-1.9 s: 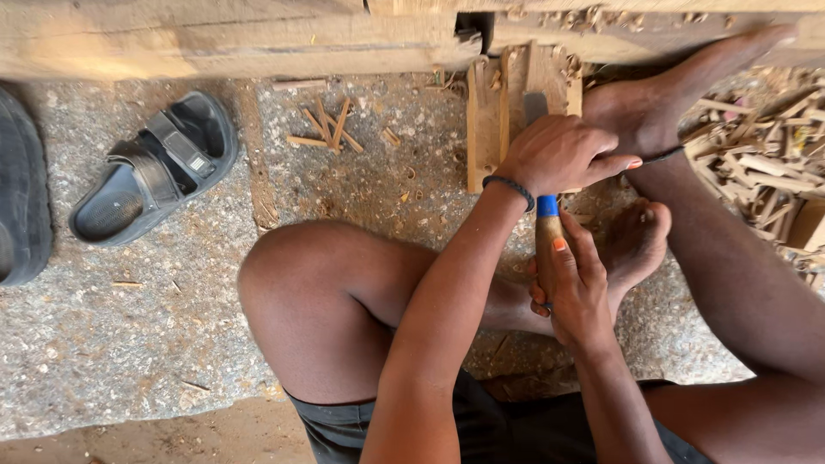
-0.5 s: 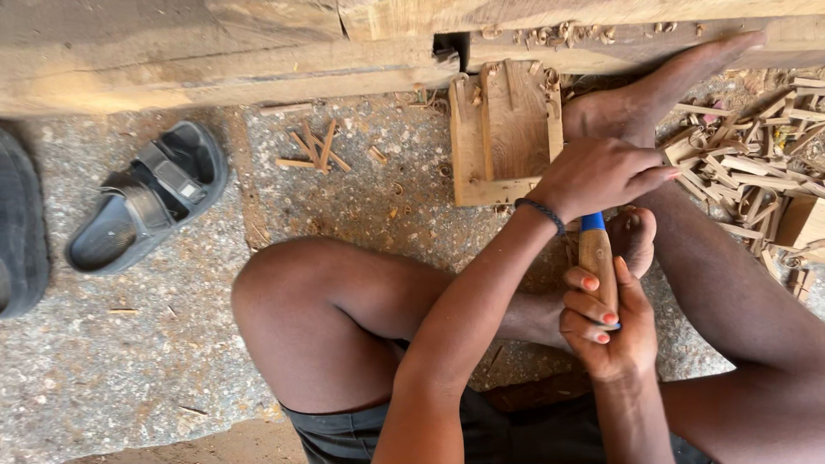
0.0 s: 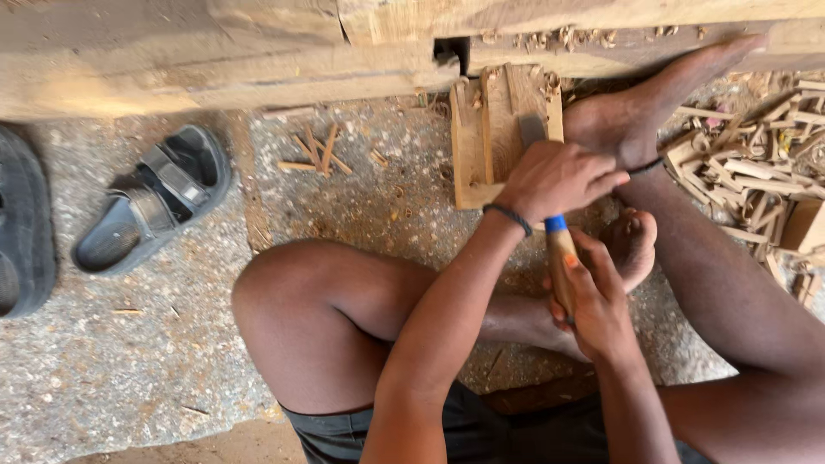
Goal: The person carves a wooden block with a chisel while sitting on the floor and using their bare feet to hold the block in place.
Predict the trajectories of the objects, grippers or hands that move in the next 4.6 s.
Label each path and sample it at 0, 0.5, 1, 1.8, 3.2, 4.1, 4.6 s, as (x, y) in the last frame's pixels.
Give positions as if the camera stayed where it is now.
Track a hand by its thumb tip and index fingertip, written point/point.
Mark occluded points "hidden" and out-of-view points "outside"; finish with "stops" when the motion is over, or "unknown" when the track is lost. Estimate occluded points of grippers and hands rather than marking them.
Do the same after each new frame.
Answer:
chisel with wooden handle and blue collar: (556, 224) (545, 220) (550, 223) (548, 219) (528, 194) (530, 163) (593, 173)
left hand: (623, 177)/(591, 185) (614, 171)/(584, 175) (619, 173)/(590, 174) (615, 161)/(585, 168) (607, 145)/(569, 147) (612, 120)/(568, 113) (519, 106)/(510, 92)
right hand: (574, 258)/(567, 230) (563, 255)/(555, 231) (567, 253)/(557, 232) (568, 250)/(560, 229) (534, 222)/(530, 213) (531, 191)/(528, 183) (604, 208)/(597, 194)

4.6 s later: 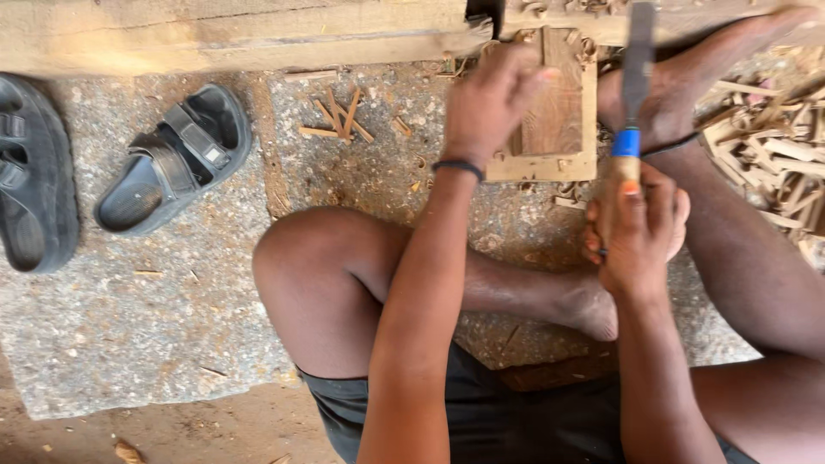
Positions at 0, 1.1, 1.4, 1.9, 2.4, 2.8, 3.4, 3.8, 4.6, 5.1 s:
chisel with wooden handle and blue collar: (627, 143) (602, 200) (587, 203) (582, 194) (569, 186) (561, 175) (559, 140) (555, 141) (658, 190) (586, 201)
left hand: (550, 72)/(541, 57) (607, 107)/(598, 27) (679, 177)/(627, 167) (673, 153)/(622, 154) (652, 135)/(617, 141) (644, 127)/(603, 132) (648, 100)/(601, 96) (641, 88)/(621, 75) (539, 90)/(530, 59) (649, 144)/(653, 82)
right hand: (636, 180)/(627, 167) (619, 234)/(607, 221) (610, 233)/(592, 221) (602, 226)/(588, 216) (582, 217)/(576, 211) (566, 205)/(564, 204) (565, 170)/(562, 168) (565, 170)/(559, 167) (661, 225)/(666, 197) (602, 239)/(590, 232)

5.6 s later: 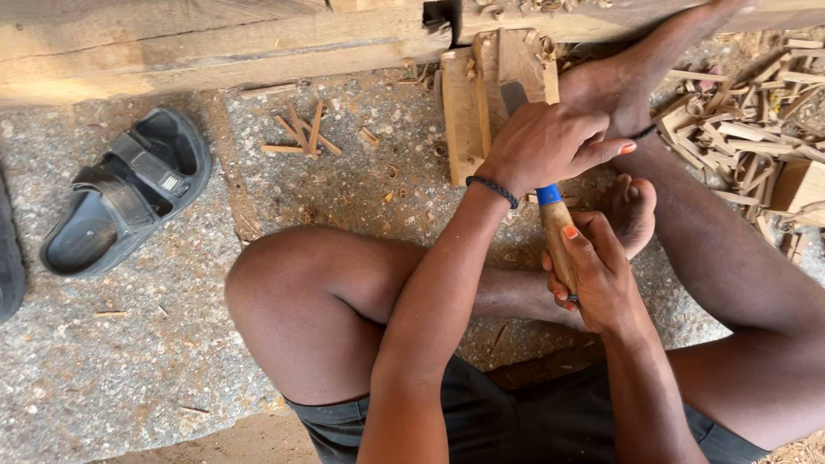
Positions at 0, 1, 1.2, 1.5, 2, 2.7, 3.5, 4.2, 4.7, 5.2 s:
chisel with wooden handle and blue collar: (548, 195) (526, 136) (525, 136) (552, 136) (574, 201) (555, 188) (553, 185) (538, 169) (533, 142) (557, 132)
left hand: (622, 150)/(576, 150) (615, 83)/(566, 83) (607, 83)/(563, 84) (631, 74)/(597, 73) (645, 159)/(602, 166) (629, 134)/(608, 134) (625, 126)/(594, 134) (612, 110)/(578, 121) (614, 87)/(577, 93) (626, 87)/(613, 66)
right hand: (570, 223)/(557, 225) (533, 166)/(536, 176) (538, 168)/(534, 175) (574, 166)/(562, 168) (589, 228)/(581, 232) (574, 219)/(566, 223) (572, 216)/(565, 219) (541, 199)/(546, 209) (534, 169)/(539, 180) (568, 156)/(558, 161)

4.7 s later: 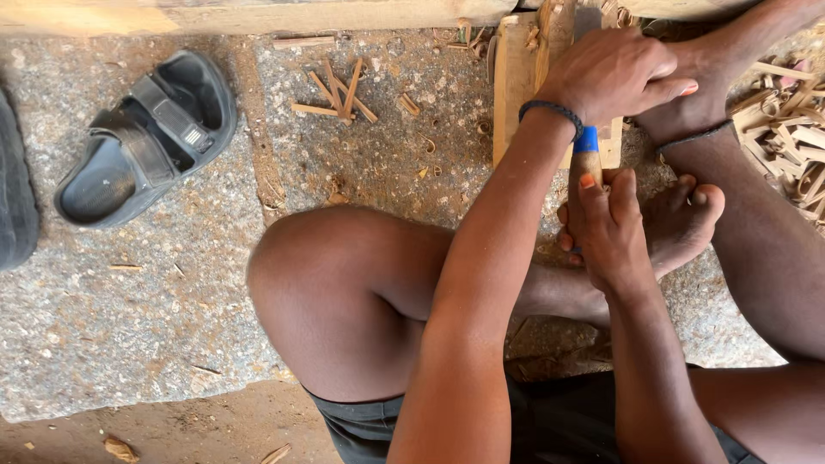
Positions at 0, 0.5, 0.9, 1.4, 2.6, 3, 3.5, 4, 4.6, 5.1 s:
chisel with wooden handle and blue collar: (585, 140) (616, 133) (601, 178) (595, 162) (703, 182) (650, 190) (595, 193) (570, 176) (571, 135) (671, 130)
thin wooden strip: (581, 24) (581, 24) (581, 24) (581, 24) (565, 27) (555, 24) (555, 24) (555, 24) (563, 23) (570, 22)
left hand: (687, 86)/(639, 87) (705, 88)/(689, 61) (687, 138)/(643, 138) (687, 103)/(643, 103) (552, 75)/(550, 24) (545, 71)/(522, 26) (672, 154)/(669, 106) (629, 109)/(621, 111) (632, 64)/(624, 69) (615, 90)/(611, 53)
right hand: (588, 176)/(590, 187) (630, 165)/(615, 169) (620, 219)/(608, 216) (604, 195)/(604, 208) (696, 220)/(682, 214) (649, 227)/(633, 225) (609, 226)/(595, 231) (585, 210)/(576, 217) (580, 167)/(573, 176) (656, 170)/(621, 174)

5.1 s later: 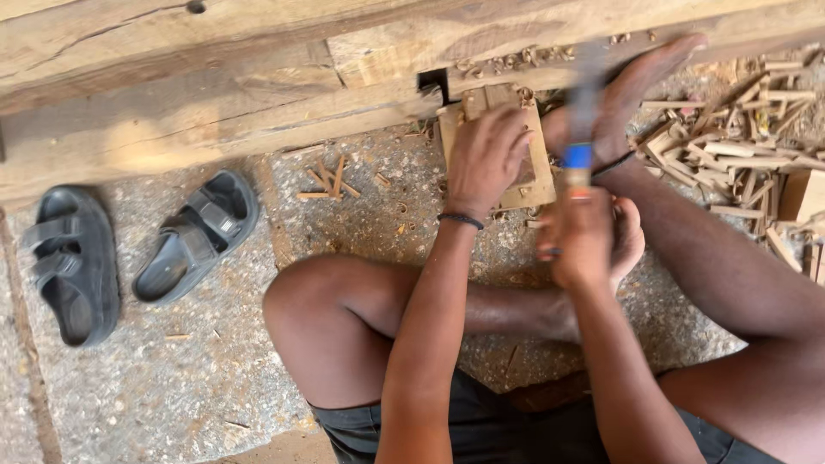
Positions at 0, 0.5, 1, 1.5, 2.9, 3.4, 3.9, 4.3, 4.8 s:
chisel with wooden handle and blue collar: (577, 157) (676, 206) (661, 199) (782, 202) outside (781, 264) (639, 217) (555, 221) (543, 233)
thin wooden strip: (487, 99) (392, 123) (304, 145) hidden hidden (316, 173) stops
thin wooden strip: (316, 179) (316, 179) hidden hidden (630, 129) (480, 126) (474, 117) (487, 104) (487, 104)
left hand: (532, 137)/(521, 113) (488, 129)/(453, 109) (338, 136)/(332, 136) (307, 130)/(308, 121) (622, 132)/(622, 122) (484, 110)/(476, 120) (470, 86)/(457, 92) (590, 169)/(579, 147) (604, 203)/(569, 202)
right hand: (574, 188)/(555, 198) (676, 239)/(664, 246) (658, 231)/(650, 238) (767, 243)/(740, 242) outside (746, 301)/(758, 306) (625, 259)/(637, 253) (570, 252)/(566, 254) (559, 256)/(555, 262)

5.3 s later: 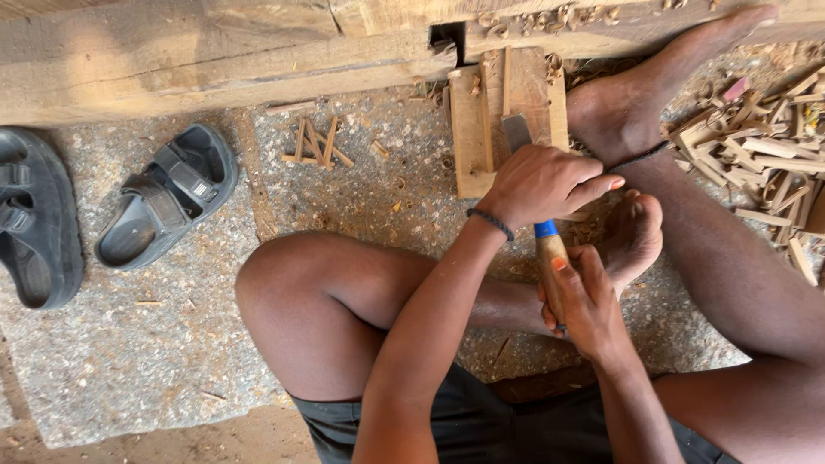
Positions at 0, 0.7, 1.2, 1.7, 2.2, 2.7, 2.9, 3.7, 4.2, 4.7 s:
chisel with wooden handle and blue collar: (545, 229) (534, 209) (535, 183) (531, 157) (541, 160) (622, 189) (585, 206) (558, 226) (547, 222) (547, 200)
left hand: (614, 187)/(574, 192) (610, 159)/(574, 167) (618, 132)/(583, 135) (617, 109)/(576, 113) (567, 118)/(560, 103) (522, 122)/(507, 74) (522, 119)/(499, 79) (624, 202)/(630, 137) (629, 195)/(589, 184) (628, 173)/(564, 169)
right hand: (561, 258)/(556, 265) (540, 234)/(545, 251) (538, 208)/(543, 224) (533, 184)/(537, 201) (553, 189)/(544, 198) (622, 220)/(614, 221) (594, 237)/(589, 241) (576, 254)/(569, 262) (558, 251)/(563, 266) (555, 223)/(557, 239)

